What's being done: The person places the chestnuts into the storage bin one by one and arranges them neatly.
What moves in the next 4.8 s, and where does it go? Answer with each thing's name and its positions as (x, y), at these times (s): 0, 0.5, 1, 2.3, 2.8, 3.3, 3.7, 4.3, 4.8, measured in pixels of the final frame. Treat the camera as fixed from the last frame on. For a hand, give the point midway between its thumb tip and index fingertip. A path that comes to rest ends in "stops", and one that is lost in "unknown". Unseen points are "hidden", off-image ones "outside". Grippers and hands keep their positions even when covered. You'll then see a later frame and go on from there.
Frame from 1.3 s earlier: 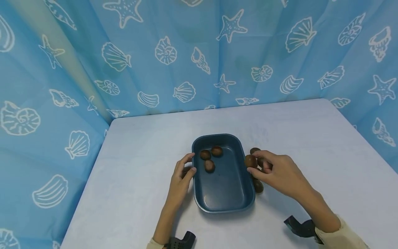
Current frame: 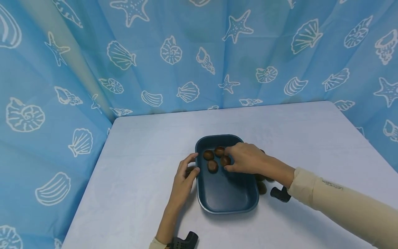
brown chestnut: (271, 174) (271, 174) (271, 174) (271, 174) (271, 174) (271, 173) (271, 174) (270, 165) (246, 163)
right hand: (227, 161) (224, 165) (223, 164) (261, 163) (271, 167) (273, 173) (272, 174) (270, 166) (248, 165)

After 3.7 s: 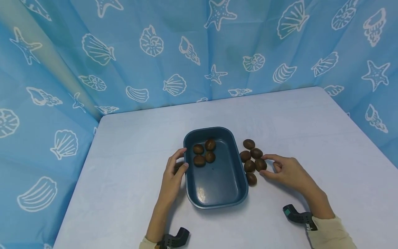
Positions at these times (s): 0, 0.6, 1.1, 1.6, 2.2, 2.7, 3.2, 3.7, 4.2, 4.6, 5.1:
brown chestnut: (261, 165) (258, 156) (234, 156) (210, 159) (199, 168) (199, 173) stops
right hand: (262, 165) (259, 158) (236, 158) (213, 160) (202, 168) (202, 171) (200, 168) (220, 165) (236, 158) (248, 158) (254, 166)

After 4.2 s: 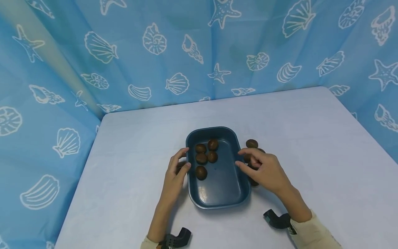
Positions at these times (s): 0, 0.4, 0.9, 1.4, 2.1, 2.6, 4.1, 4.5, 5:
brown chestnut: (254, 183) (254, 183) (254, 183) (254, 183) (254, 179) (260, 175) (229, 160) (219, 160) (211, 160)
right hand: (239, 159) (251, 158) (257, 167) (258, 173) (257, 179) (262, 176) (231, 160) (222, 160) (213, 161)

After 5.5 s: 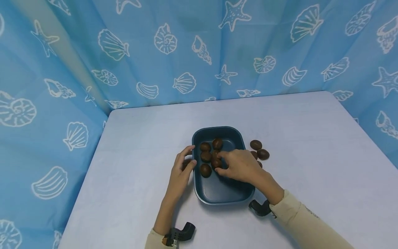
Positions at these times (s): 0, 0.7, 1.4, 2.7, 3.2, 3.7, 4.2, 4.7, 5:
right hand: (220, 163) (219, 159) (263, 145) (264, 151) (263, 153) (261, 159) (261, 162) (258, 166) (258, 166)

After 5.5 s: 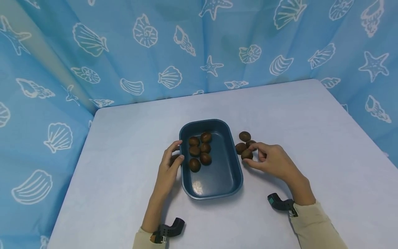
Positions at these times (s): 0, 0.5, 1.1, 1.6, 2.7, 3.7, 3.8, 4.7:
brown chestnut: (247, 155) (249, 151) (235, 153) (208, 158) (196, 175) stops
right hand: (248, 156) (251, 152) (236, 155) (211, 160) (198, 175) (196, 173) (197, 172) (233, 147)

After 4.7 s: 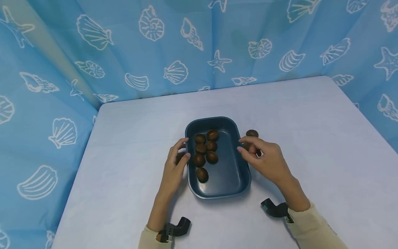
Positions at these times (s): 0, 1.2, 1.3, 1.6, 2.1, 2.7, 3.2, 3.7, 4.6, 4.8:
brown chestnut: (259, 144) (259, 144) (260, 144) (259, 143) (263, 144) (256, 144) (246, 149) (228, 159) (213, 167) (212, 168)
right hand: (242, 146) (259, 143) (259, 143) (260, 143) (264, 144) (257, 144) (246, 150) (230, 160) (215, 166) (215, 167)

